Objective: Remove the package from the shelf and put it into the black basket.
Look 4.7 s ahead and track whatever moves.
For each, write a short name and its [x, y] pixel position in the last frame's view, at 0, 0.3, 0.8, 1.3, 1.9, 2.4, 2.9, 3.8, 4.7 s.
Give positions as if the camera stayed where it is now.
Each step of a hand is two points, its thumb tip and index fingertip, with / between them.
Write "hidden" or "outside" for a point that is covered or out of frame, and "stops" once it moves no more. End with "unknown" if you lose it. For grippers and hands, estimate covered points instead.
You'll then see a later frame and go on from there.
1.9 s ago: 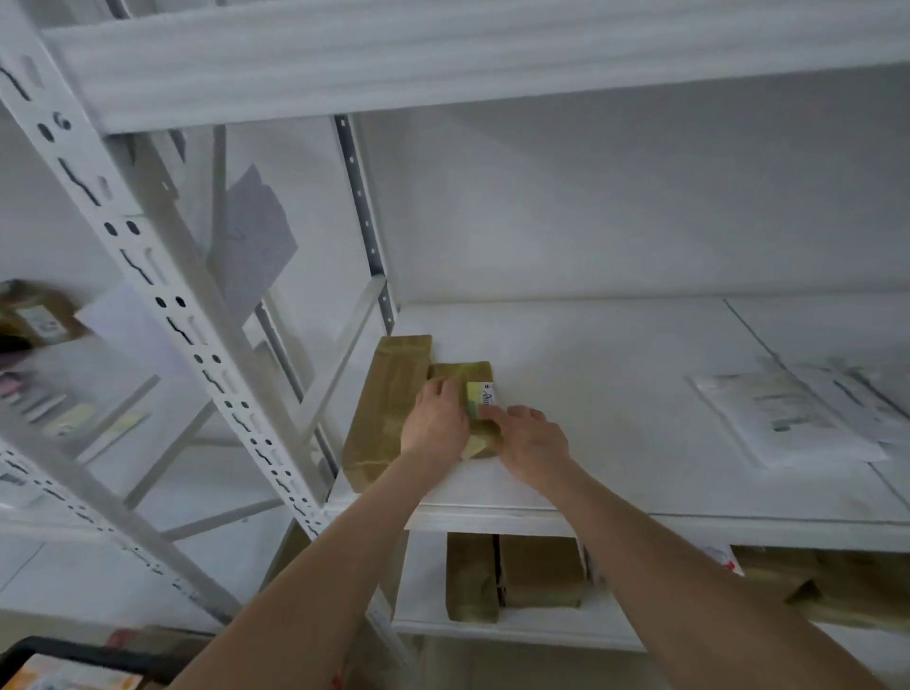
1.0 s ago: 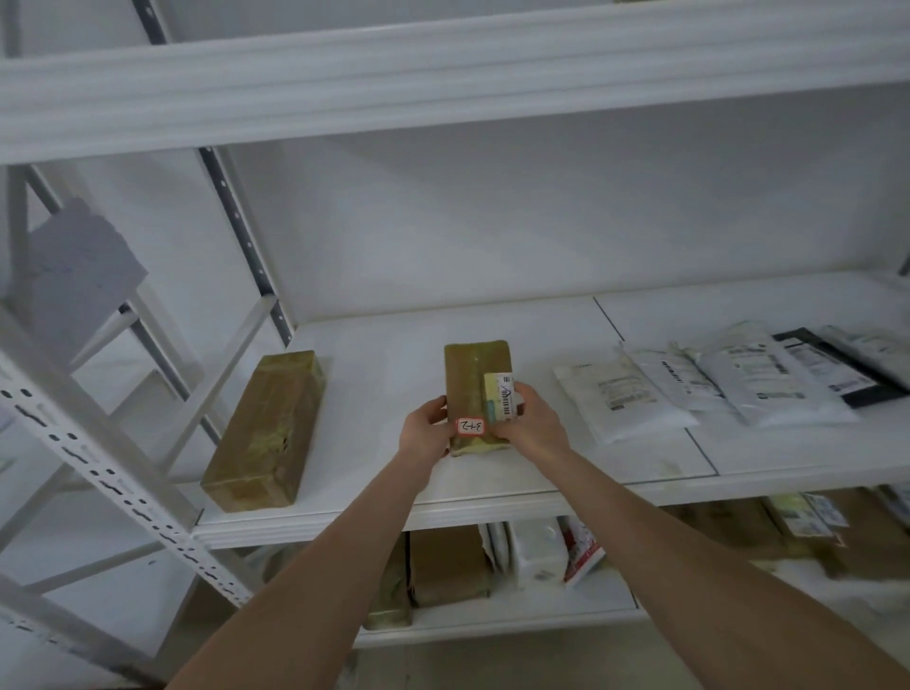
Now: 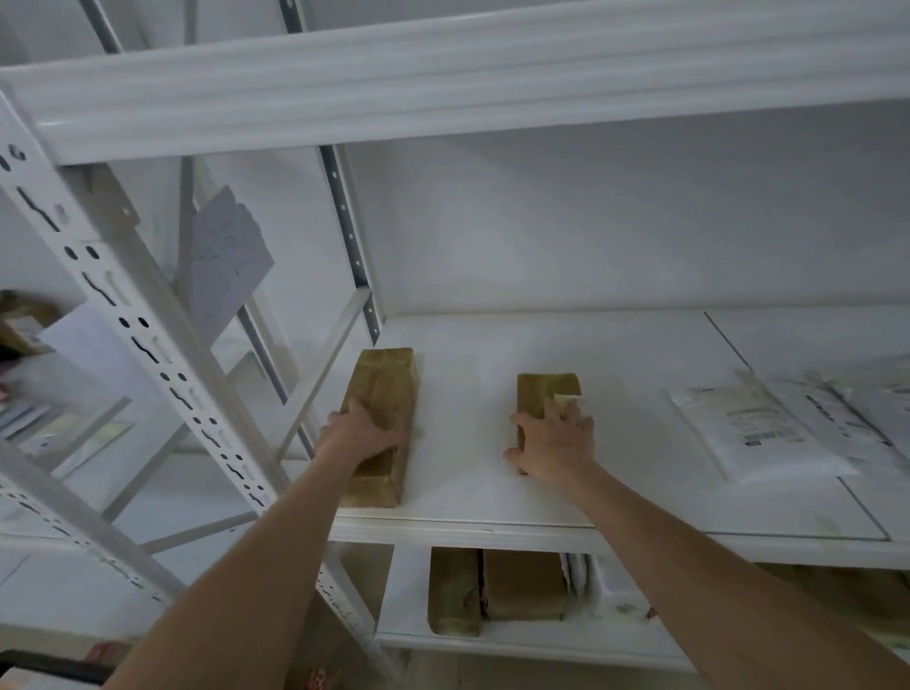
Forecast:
small taped box with yellow note: [549, 410] [557, 432] stops
long narrow taped cardboard box: [378, 423] [449, 435] [452, 389] [473, 340] [470, 368] [447, 384] [425, 361] [339, 607] outside
left hand: [410, 433]/[353, 400] [474, 440]/[413, 407] [418, 419]/[423, 390] [420, 351]/[434, 344] [442, 374]/[427, 373] [389, 336]/[394, 346] [376, 341]/[313, 339] [186, 653]/[181, 665] outside
right hand: [509, 448]/[515, 418] [470, 424]/[488, 415] [479, 398]/[482, 387] [512, 382]/[503, 349] [490, 374]/[496, 369] [489, 402]/[472, 369] [489, 402]/[505, 396] [429, 536]/[452, 498] outside

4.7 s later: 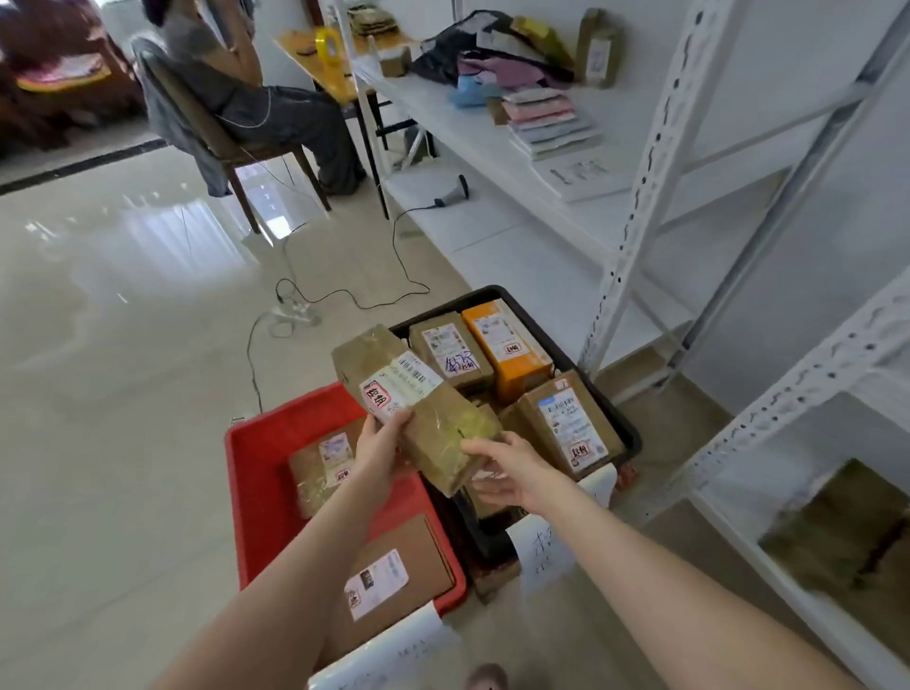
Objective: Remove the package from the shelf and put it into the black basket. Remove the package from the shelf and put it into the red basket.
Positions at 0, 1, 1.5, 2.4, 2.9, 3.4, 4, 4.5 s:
long narrow taped cardboard box: [415, 405] [505, 326] stops
left hand: [413, 410]/[403, 407] [515, 354]/[514, 336] [517, 354]/[503, 328] [897, 629]/outside outside unknown
right hand: [457, 445]/[476, 440] [522, 371]/[534, 340] [535, 367]/[552, 338] outside unknown

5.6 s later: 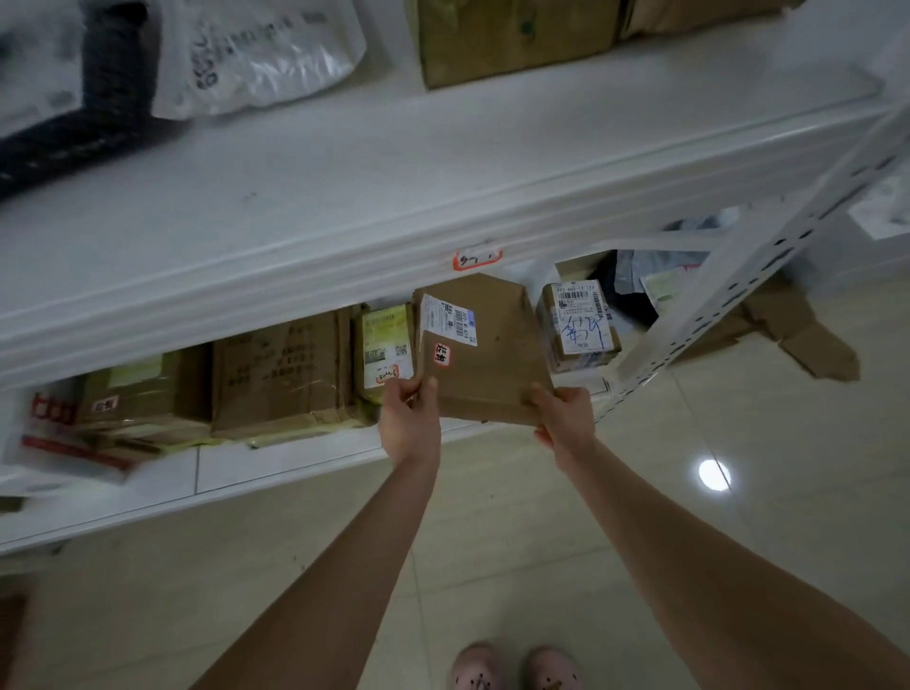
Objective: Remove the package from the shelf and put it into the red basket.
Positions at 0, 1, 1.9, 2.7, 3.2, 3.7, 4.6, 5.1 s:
flat rectangular cardboard box with white label: [483, 349] [299, 468] outside outside outside hidden outside outside
left hand: [426, 378]/[421, 386] [204, 525]/[223, 519] outside outside unknown
right hand: [524, 389]/[540, 403] [386, 498]/[437, 474] [4, 655]/[52, 580] outside outside outside outside outside

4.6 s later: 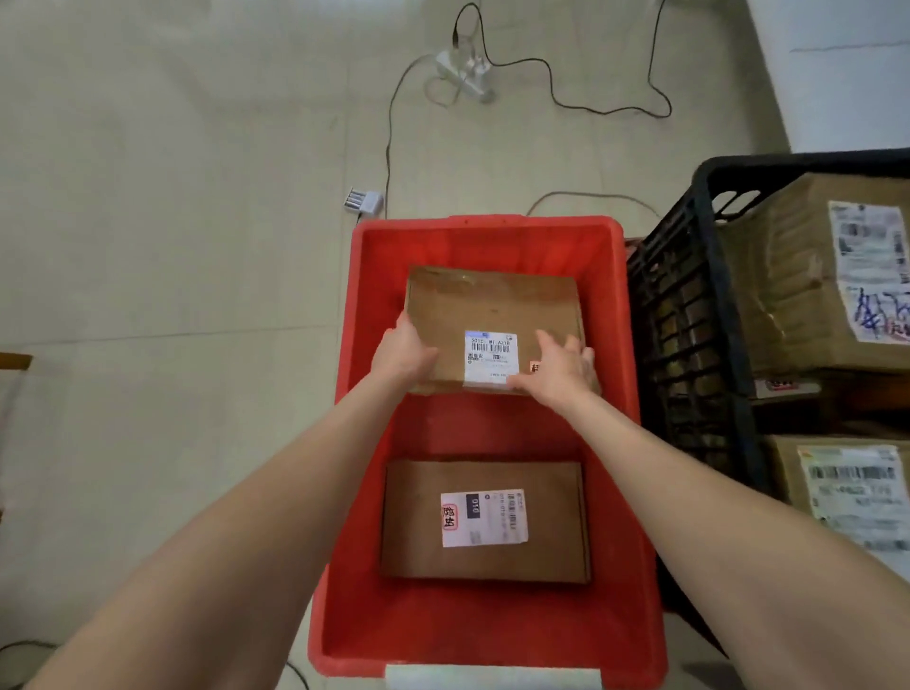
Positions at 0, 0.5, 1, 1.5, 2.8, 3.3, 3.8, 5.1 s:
left hand: [433, 350]/[410, 324] [449, 385]/[455, 339] [475, 397]/[500, 341] [799, 527]/[893, 430] unknown
right hand: [508, 378]/[539, 330] [528, 385]/[501, 337] [546, 412]/[544, 347] outside unknown

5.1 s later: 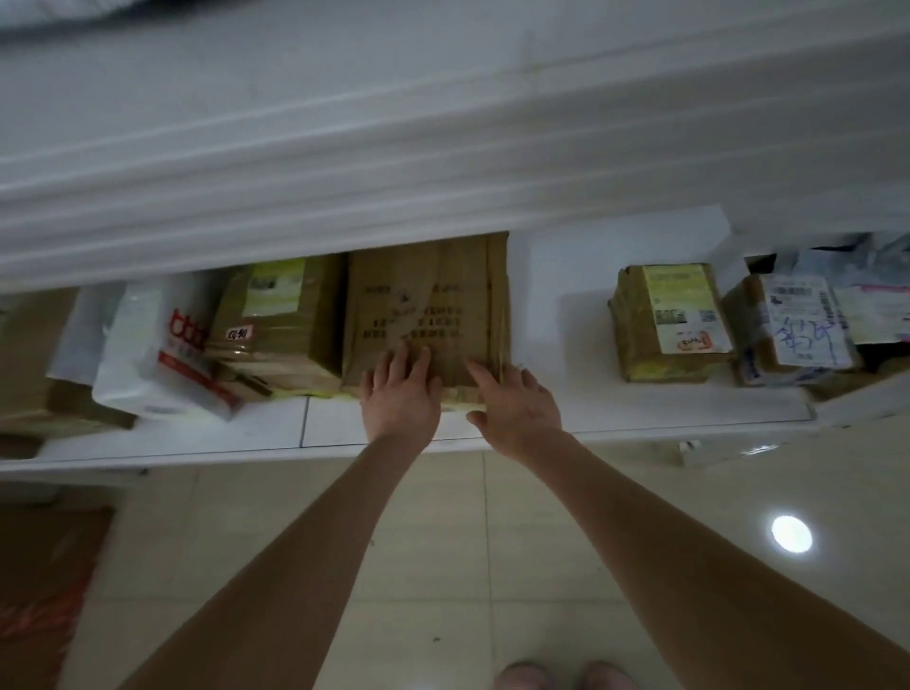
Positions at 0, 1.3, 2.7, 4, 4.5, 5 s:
square cardboard box with printed Chinese text: [425, 319] [491, 411] [359, 501] outside hidden hidden
left hand: [432, 372]/[421, 343] [362, 442]/[386, 418] [189, 592]/[215, 510] outside unknown
right hand: [468, 410]/[469, 359] [600, 388]/[587, 403] [578, 572]/[566, 517] outside outside outside

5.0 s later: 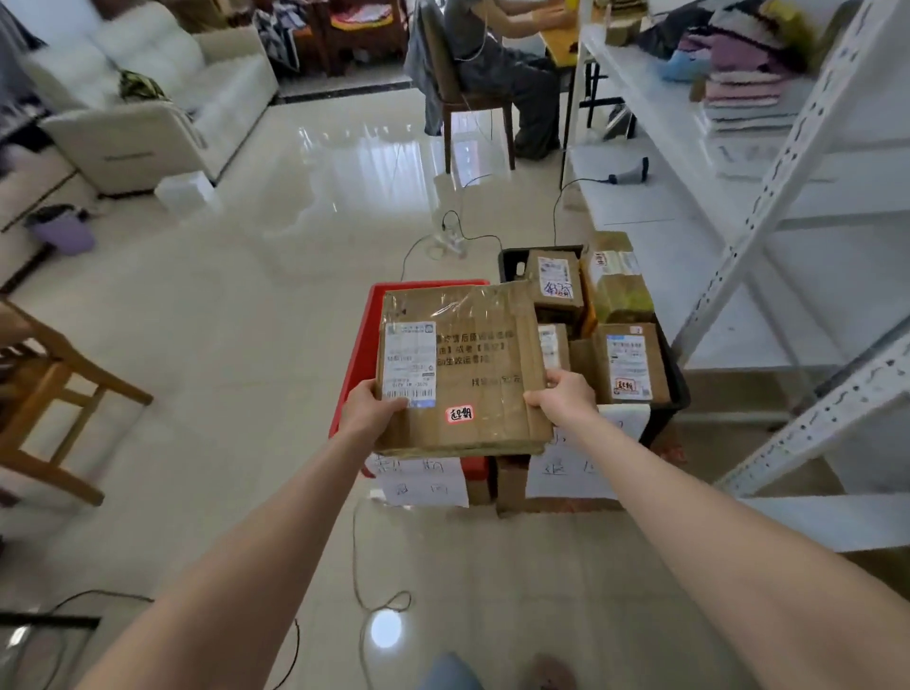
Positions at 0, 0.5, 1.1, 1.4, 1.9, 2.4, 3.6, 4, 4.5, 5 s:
square cardboard box with printed Chinese text: [461, 368] [401, 346] [429, 379] [432, 382] [424, 359] [424, 359] hidden hidden hidden hidden
left hand: [407, 395]/[391, 385] [368, 367]/[363, 361] [400, 415]/[398, 390] [401, 422]/[398, 401] [431, 369]/[446, 347] [526, 360]/[552, 334] outside outside outside outside
right hand: [523, 391]/[533, 376] [447, 370]/[461, 349] [427, 432]/[435, 407] [430, 433]/[433, 408] [461, 375]/[464, 356] [556, 383]/[575, 359] unknown

